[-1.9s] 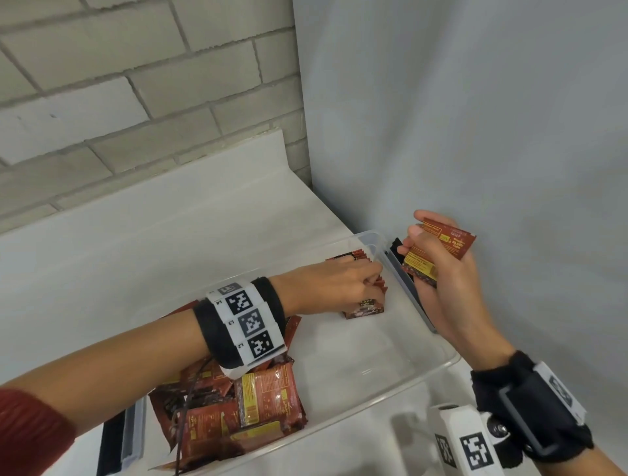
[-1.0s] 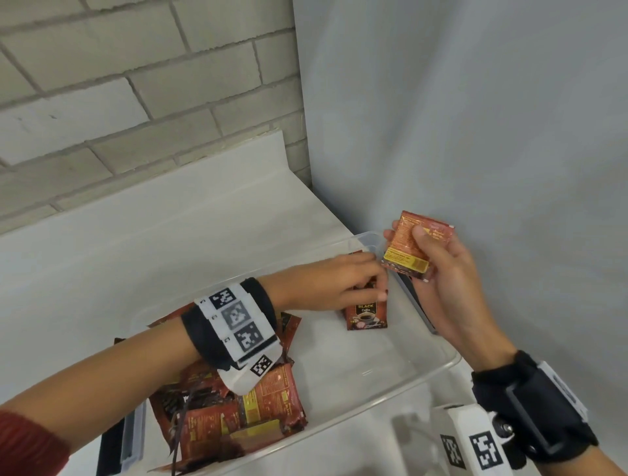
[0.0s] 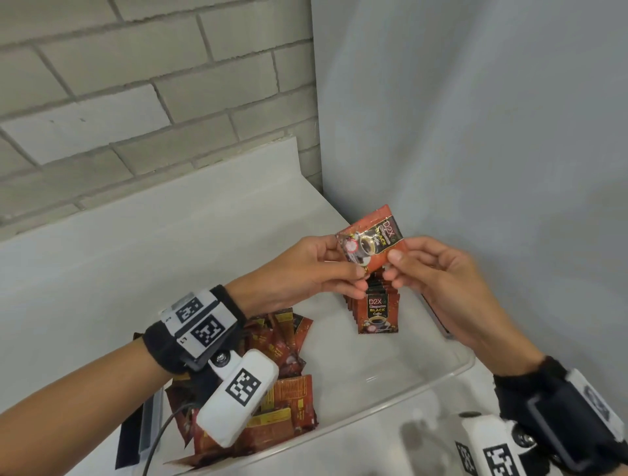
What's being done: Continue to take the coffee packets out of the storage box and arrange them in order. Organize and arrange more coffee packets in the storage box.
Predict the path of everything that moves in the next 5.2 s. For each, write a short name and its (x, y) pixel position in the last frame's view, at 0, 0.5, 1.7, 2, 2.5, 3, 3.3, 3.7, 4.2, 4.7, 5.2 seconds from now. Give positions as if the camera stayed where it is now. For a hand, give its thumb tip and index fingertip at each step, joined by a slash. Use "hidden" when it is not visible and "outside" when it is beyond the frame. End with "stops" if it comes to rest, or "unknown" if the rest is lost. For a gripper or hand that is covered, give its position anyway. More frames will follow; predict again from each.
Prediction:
red coffee packet: (372, 239) (381, 307) (376, 307) stops
bunch of red coffee packets: hidden hidden hidden hidden hidden (273, 405) (272, 412) (269, 415) (275, 405) (293, 331) (353, 292)
left hand: (363, 272)/(371, 253) (369, 294)/(366, 291) (334, 319)/(349, 298) (346, 330)/(367, 302) (334, 317)/(352, 302) (236, 423)/(255, 388) (205, 462)/(225, 409) (233, 418)/(229, 401) (227, 408)/(219, 400) (277, 294)/(293, 289) (352, 246)/(343, 216)
right hand: (396, 255)/(389, 249) (408, 281)/(406, 265) (389, 332)/(383, 323) (388, 330)/(380, 313) (386, 331)/(376, 315) (276, 423)/(284, 378) (260, 438)/(286, 394) (274, 416)/(275, 392) (283, 403)/(269, 384) (313, 323)/(295, 311) (352, 292)/(347, 263)

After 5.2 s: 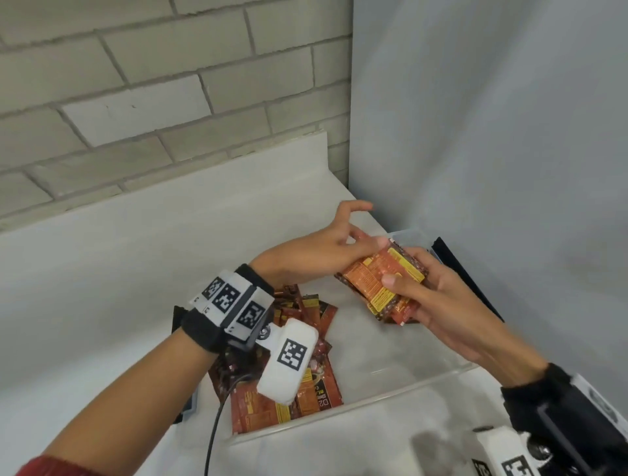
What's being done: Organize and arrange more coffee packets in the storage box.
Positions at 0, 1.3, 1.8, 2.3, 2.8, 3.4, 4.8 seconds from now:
bunch of red coffee packets: (385, 281) (372, 253) (373, 263) (406, 236) (384, 241) (395, 228) (393, 230)
left hand: (387, 236)/(377, 207) (367, 255)/(373, 236) (357, 249)/(365, 239) (368, 240)/(371, 213) (366, 206)/(383, 214) (373, 235)/(383, 200) (422, 238)/(381, 182)
right hand: (385, 279)/(379, 253) (390, 251)/(395, 222) (388, 268)/(396, 257) (449, 214)/(435, 212) (405, 236)/(410, 238) (415, 220)/(396, 219) (395, 224)/(388, 216)

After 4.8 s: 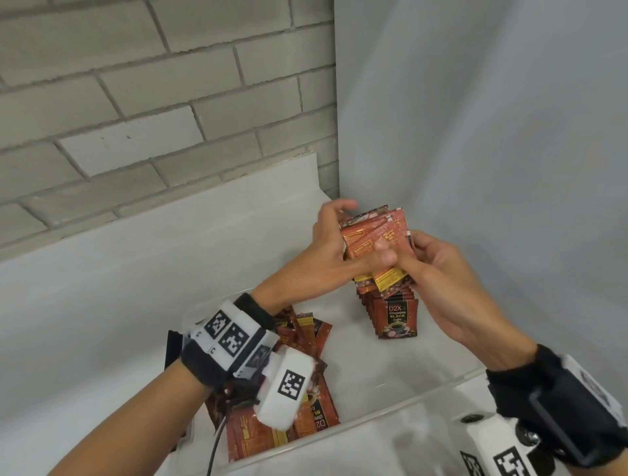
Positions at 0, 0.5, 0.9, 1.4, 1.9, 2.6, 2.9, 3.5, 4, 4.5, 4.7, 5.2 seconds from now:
bunch of red coffee packets: (379, 247) (391, 259) (392, 274) (374, 278) (386, 278) (407, 280) (403, 297) (431, 269) (477, 258) (466, 264) (464, 265) (456, 267)
red coffee packet: hidden hidden hidden hidden hidden (379, 270) (385, 284) (402, 271) (398, 317) (403, 317) stops
red coffee packet: hidden hidden hidden hidden hidden hidden hidden hidden (473, 260) (462, 266) (460, 267) (440, 258)
left hand: (405, 255)/(365, 202) (394, 299)/(423, 214) (417, 300)/(429, 218) (405, 307)/(396, 248) (408, 315)/(408, 236) (373, 264)/(376, 247) (364, 280)/(370, 270) (386, 262)/(378, 230) (392, 305)/(409, 311) (396, 320)/(407, 318) (395, 321)/(409, 316) (408, 341)/(419, 320)
right hand: (381, 242)/(374, 234) (370, 256)/(375, 246) (398, 244)/(356, 248) (355, 283)/(357, 292) (364, 300)/(372, 300) (383, 273)/(365, 264) (410, 267)/(362, 280) (404, 267)/(386, 254) (463, 230)/(448, 227) (451, 241)/(438, 241) (450, 236)/(434, 235) (436, 253)/(417, 245)

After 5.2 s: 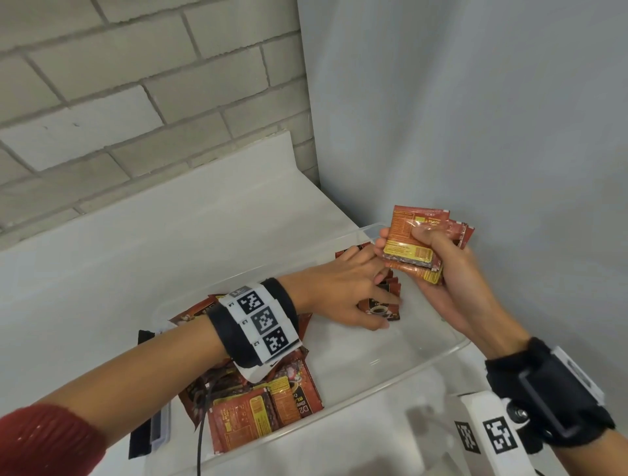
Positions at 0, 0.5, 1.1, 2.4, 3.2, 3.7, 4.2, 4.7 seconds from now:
bunch of red coffee packets: (432, 243) (428, 249) (405, 270) (439, 241) (437, 243) (428, 247) (426, 244) (409, 256)
red coffee packet: (415, 236) (396, 238) (383, 249) (375, 314) (380, 302) (387, 302) (380, 303) (380, 303)
red coffee packet: hidden hidden hidden (435, 245) (434, 246) (417, 251) (399, 252) (384, 229)
left hand: (388, 321)/(399, 300) (363, 218)/(367, 227) (353, 246)/(355, 242) (370, 310)/(394, 313) (372, 293)/(397, 294) (382, 314)/(395, 306) (358, 251)/(366, 258) (359, 238)/(369, 220)
right hand: (411, 230)/(391, 224) (396, 234)/(383, 225) (438, 220)/(363, 231) (416, 222)/(410, 204) (421, 218)/(409, 209) (415, 235)/(394, 218) (399, 235)/(387, 216) (424, 223)/(374, 228)

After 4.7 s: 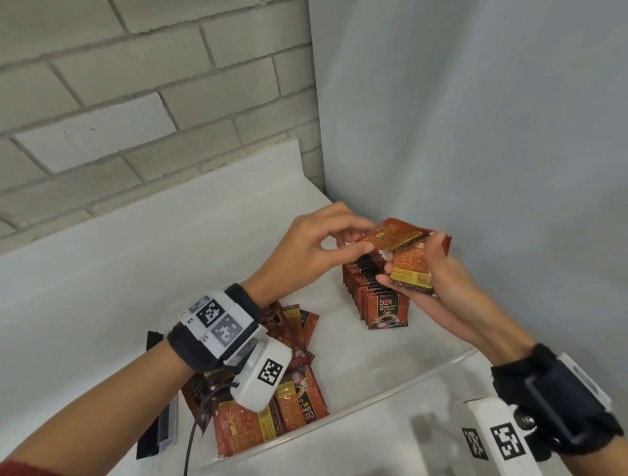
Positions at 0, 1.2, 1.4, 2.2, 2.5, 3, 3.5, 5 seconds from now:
bunch of red coffee packets: (418, 263) (441, 251) (443, 251) (441, 254) (439, 252) (437, 256) (418, 266) (442, 251)
red coffee packet: (394, 236) (380, 295) (385, 307) (395, 308) (396, 311) (389, 313) (389, 313) hidden
red coffee packet: hidden (439, 254) (441, 254) (436, 254) (427, 253) (409, 253) (393, 271) (391, 312)
red coffee packet: hidden hidden hidden hidden hidden hidden (419, 269) (437, 255)
left hand: (368, 245)/(378, 227) (371, 290)/(386, 287) (377, 309)/(392, 307) (393, 325)/(402, 316) (395, 331)/(405, 321) (395, 261)/(394, 221) (383, 256)/(400, 253) (384, 322)/(405, 317)
right hand: (434, 231)/(383, 235) (415, 234)/(409, 219) (422, 228)/(411, 219) (426, 240)/(411, 223) (423, 244)/(411, 231) (400, 247)/(386, 234) (447, 225)/(370, 243) (413, 241)/(409, 227)

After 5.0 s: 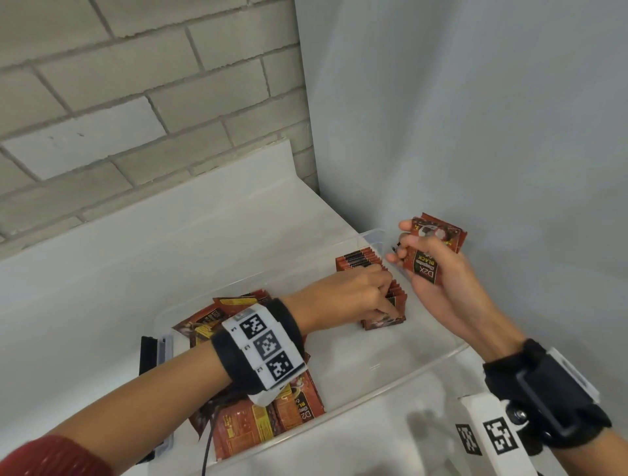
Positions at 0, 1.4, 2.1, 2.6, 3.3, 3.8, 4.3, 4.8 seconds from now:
bunch of red coffee packets: (433, 247) (433, 243) (416, 259) (422, 255) (433, 249) (430, 250) (416, 242) (377, 261)
red coffee packet: (428, 251) (413, 247) (369, 254) (366, 274) (388, 313) (388, 313) (388, 320) (388, 321)
left hand: (378, 319)/(398, 314) (387, 253)/(375, 266) (363, 227)/(375, 207) (357, 261)/(371, 253) (380, 322)/(399, 311) (381, 318)/(398, 311) (386, 306)/(399, 301) (372, 237)/(378, 246)
right hand: (404, 238)/(399, 224) (404, 232)/(389, 229) (389, 245)/(370, 238) (396, 248)/(382, 238) (416, 229)/(395, 227) (421, 235)/(403, 232) (408, 234)/(403, 227) (386, 264)/(366, 257)

